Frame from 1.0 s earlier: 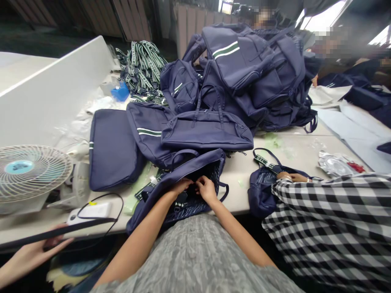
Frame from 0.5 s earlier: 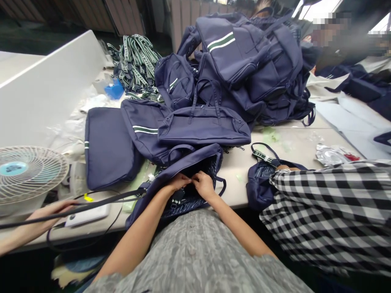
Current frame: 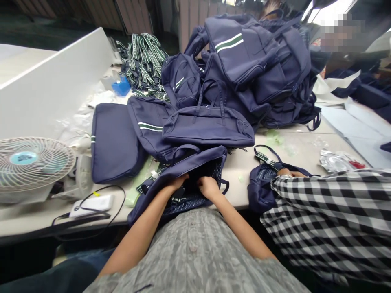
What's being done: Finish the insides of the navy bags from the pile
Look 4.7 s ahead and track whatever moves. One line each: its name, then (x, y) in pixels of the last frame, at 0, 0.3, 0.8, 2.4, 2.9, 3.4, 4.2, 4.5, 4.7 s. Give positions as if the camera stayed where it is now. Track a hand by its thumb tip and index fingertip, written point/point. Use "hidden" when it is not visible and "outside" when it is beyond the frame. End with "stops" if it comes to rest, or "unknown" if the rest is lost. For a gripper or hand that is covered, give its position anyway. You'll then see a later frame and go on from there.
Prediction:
navy bag with patterned lining: (181, 182) (180, 181) (180, 182) (193, 182) (206, 175) stops
right hand: (200, 186)/(197, 185) (191, 191)/(190, 191) (191, 198)/(192, 196) (204, 180)/(202, 178) (214, 181)/(213, 183) (213, 181)/(213, 180) (211, 181)/(212, 182) (214, 184)/(208, 183) unknown

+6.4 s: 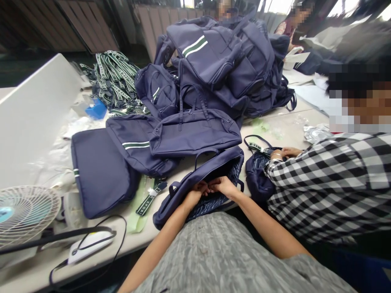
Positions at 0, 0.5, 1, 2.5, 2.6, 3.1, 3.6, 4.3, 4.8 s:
left hand: (208, 185)/(206, 186) (206, 187)/(206, 186) (206, 188)/(207, 188) (209, 191)/(209, 192) (209, 192)/(210, 194) (207, 188)/(205, 190) (207, 190)/(207, 193) (195, 184)/(199, 183) unknown
right hand: (211, 188)/(207, 186) (210, 188)/(205, 187) (211, 191)/(208, 190) (212, 191)/(209, 185) (212, 192)/(209, 186) (210, 190)/(207, 183) (209, 192)/(210, 186) (211, 185)/(204, 183) (220, 180)/(214, 178)

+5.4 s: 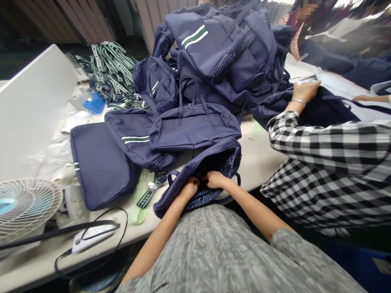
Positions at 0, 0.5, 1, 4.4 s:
right hand: (208, 184)/(204, 184) (204, 186)/(202, 181) (208, 177)/(204, 178) (227, 160)/(223, 158)

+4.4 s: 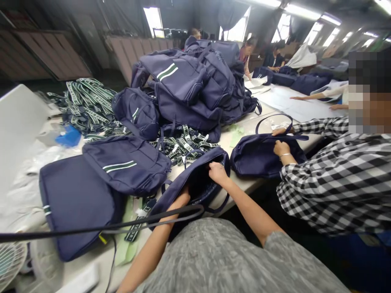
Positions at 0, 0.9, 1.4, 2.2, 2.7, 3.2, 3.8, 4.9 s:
navy bag with patterned lining: (191, 187) (188, 190) (188, 189) (194, 190) (195, 190) (194, 196) (195, 198) (199, 196)
right hand: (212, 170)/(208, 169) (209, 195)/(208, 191) (213, 189)/(214, 187) (210, 193)/(210, 189) (211, 196)/(211, 193) (209, 198)/(206, 194) (214, 204)/(209, 200) (216, 208)/(210, 202)

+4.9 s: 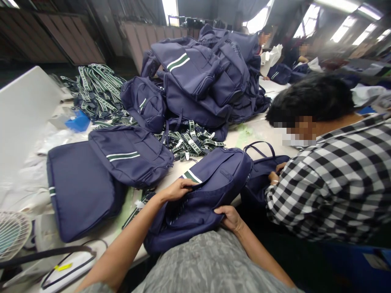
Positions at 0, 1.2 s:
left hand: (193, 190)/(202, 187) (192, 199)/(205, 190)

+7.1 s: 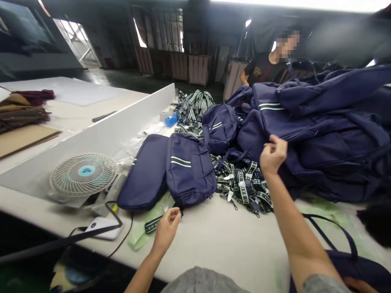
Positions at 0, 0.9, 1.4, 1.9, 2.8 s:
navy bag with striped front pocket: (189, 169) (186, 167) (199, 167) (243, 168) (221, 236)
left hand: (180, 213)/(178, 211) (135, 258)/(136, 255) (143, 245)/(145, 241) (151, 244)/(153, 239) (211, 229)/(209, 211)
right hand: (267, 151)/(269, 139) (207, 179)/(207, 178) unknown

